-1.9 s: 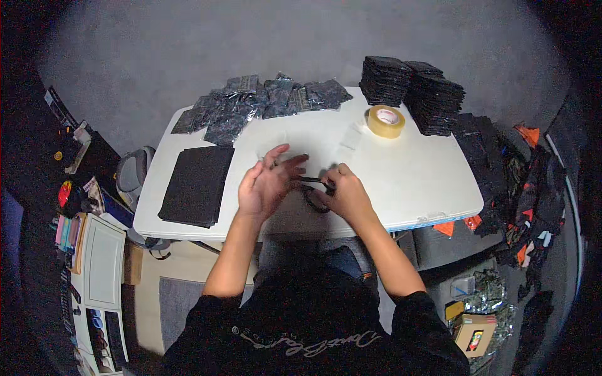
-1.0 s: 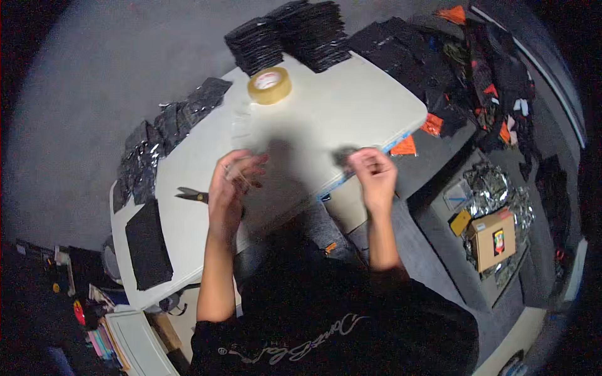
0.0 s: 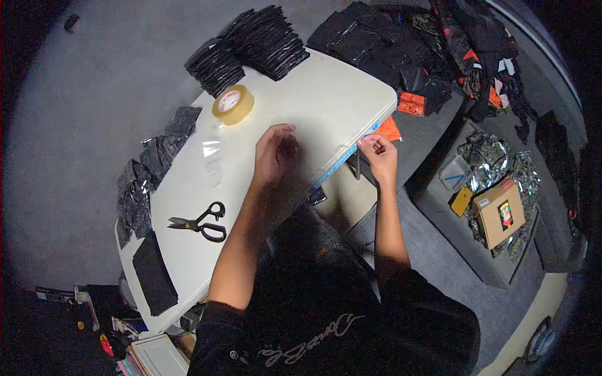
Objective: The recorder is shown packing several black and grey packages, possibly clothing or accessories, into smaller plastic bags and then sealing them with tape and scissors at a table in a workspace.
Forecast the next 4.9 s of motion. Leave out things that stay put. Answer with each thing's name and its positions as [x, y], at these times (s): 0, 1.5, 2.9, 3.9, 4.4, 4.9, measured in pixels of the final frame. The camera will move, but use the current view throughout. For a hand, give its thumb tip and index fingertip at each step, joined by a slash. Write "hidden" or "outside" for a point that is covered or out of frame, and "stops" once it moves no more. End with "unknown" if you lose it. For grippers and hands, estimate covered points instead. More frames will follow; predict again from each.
left hand: [277, 129]/[292, 128] [276, 137]/[302, 138] [258, 129]/[290, 126] [295, 140]/[301, 136] [281, 138]/[297, 139] [299, 141]/[305, 153]
right hand: [359, 143]/[362, 141] [305, 131]/[309, 125] [370, 132]/[375, 129] [300, 143]/[299, 135] [322, 138]/[316, 129] [311, 153]/[309, 143]

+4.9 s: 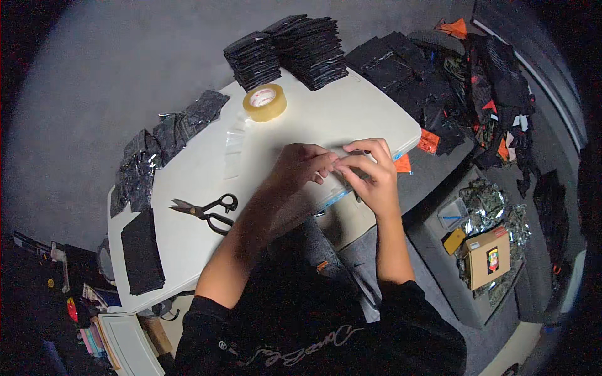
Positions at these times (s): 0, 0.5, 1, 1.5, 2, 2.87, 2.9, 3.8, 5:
left hand: [333, 154]/[333, 166] [330, 150]/[331, 162] [333, 163]/[331, 163] [319, 191]/[318, 188] [321, 197]/[321, 193] [320, 195]/[317, 195] [320, 195]/[316, 195] [329, 202]/[331, 178] [319, 205]/[314, 205]
right hand: [343, 169]/[345, 159] [347, 168]/[352, 156] [354, 160]/[342, 155] [350, 198]/[346, 201] [332, 204]/[330, 199] [330, 206]/[330, 201] [330, 206]/[329, 202] [332, 208]/[328, 206] [332, 207]/[349, 204]

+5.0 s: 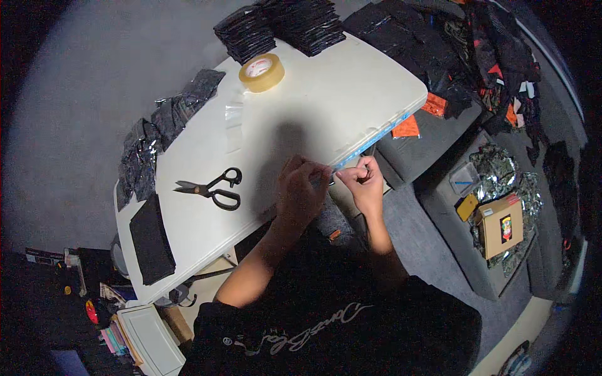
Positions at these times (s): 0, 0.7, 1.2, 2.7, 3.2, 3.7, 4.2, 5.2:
roll of clear packing tape: [262, 72] [262, 72] [262, 72] [262, 72] [262, 72] [256, 80] [255, 85] [264, 80]
left hand: [326, 170]/[321, 171] [324, 170]/[320, 171] [254, 144]/[256, 144] [212, 145]/[216, 139] [208, 148]/[209, 146] [212, 164]/[210, 167] [194, 184]/[194, 189] [174, 187]/[181, 188]
right hand: [340, 173]/[357, 168] [338, 167]/[358, 172] [348, 164]/[366, 173] [212, 146]/[214, 141] [219, 158]/[217, 141] [266, 88]/[253, 79] [266, 98]/[255, 79] [278, 87]/[273, 76]

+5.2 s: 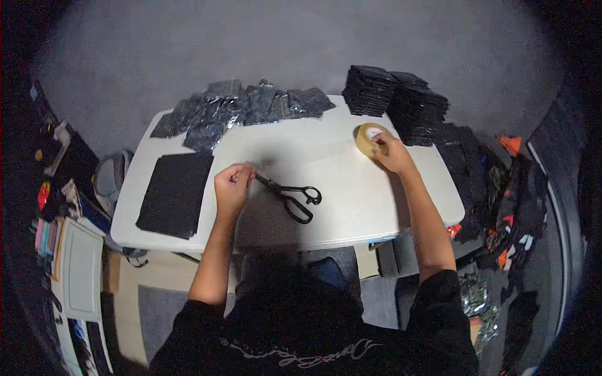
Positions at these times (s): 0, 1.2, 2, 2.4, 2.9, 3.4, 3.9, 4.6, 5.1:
black scissors: [280, 191] [289, 190] [318, 223] [306, 222] [286, 196] [287, 187] [285, 188] stops
left hand: [248, 165]/[252, 171] [267, 174]/[265, 175] [255, 167]/[262, 167] [254, 157]/[259, 154] [256, 148]/[263, 149] [252, 148]/[260, 149] [249, 148]/[260, 148] [248, 153]/[259, 152] [242, 153]/[251, 147]
right hand: [374, 151]/[376, 140] [311, 200]/[313, 185] [328, 246]/[324, 244] [313, 249]/[304, 242] [291, 215]/[281, 223] [294, 204]/[282, 213] [290, 207]/[280, 214] [287, 206]/[280, 217] [285, 207]/[280, 218]

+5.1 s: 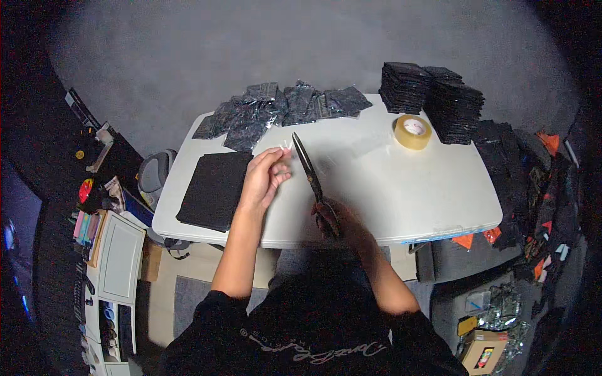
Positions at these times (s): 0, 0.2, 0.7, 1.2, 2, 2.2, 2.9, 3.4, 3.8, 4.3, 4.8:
black scissors: [314, 186] [315, 187] [382, 178] [384, 180] [390, 183] [389, 180] [334, 211] [318, 200] [318, 200] [318, 200] [317, 193]
small piece of clear tape: [285, 146] [283, 144] [318, 159] [311, 155] [357, 151] [360, 148] [298, 88] [306, 138] [320, 155] [295, 141] [291, 127]
left hand: [278, 152]/[286, 146] [282, 157]/[287, 147] [336, 186]/[320, 163] [337, 174]/[325, 155] [356, 184]/[356, 150] [353, 179]/[356, 149] [310, 125]/[297, 91] [320, 165]/[305, 137] [321, 181]/[312, 154] [321, 164]/[296, 142] [303, 159]/[289, 130]
right hand: [318, 205]/[314, 215] [321, 206]/[316, 216] [374, 193]/[359, 196] [381, 194]/[363, 191] [383, 197]/[367, 193] [382, 197]/[366, 193] [351, 225]/[356, 217] [348, 166]/[331, 180] [344, 158]/[337, 160] [334, 168]/[329, 166] [337, 209]/[340, 190]

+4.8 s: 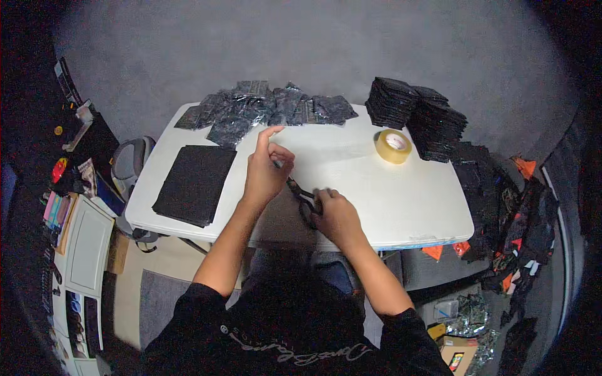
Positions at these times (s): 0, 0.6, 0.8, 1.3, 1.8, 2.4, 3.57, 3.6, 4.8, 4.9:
black scissors: [301, 195] [304, 196] [307, 196] [313, 228] [312, 202] [303, 185] [301, 187] [301, 187] [297, 190] [305, 188]
small piece of clear tape: [281, 127] [270, 132] [275, 134] [271, 125] [269, 118] [266, 122] [263, 124] [262, 124] [253, 129] [244, 129]
left hand: [289, 160]/[280, 130] [275, 157]/[269, 135] [277, 160]/[273, 137] [275, 146]/[270, 127] [277, 141]/[270, 122] [275, 146]/[268, 127] [275, 148]/[267, 129] [275, 148]/[267, 129] [257, 144]/[253, 131] [251, 142]/[246, 130]
right hand: [317, 212]/[321, 194] [334, 205]/[331, 196] [333, 205]/[330, 195] [325, 252]/[319, 239] [313, 222]/[301, 224] [307, 203]/[291, 211] [303, 205]/[293, 212] stops

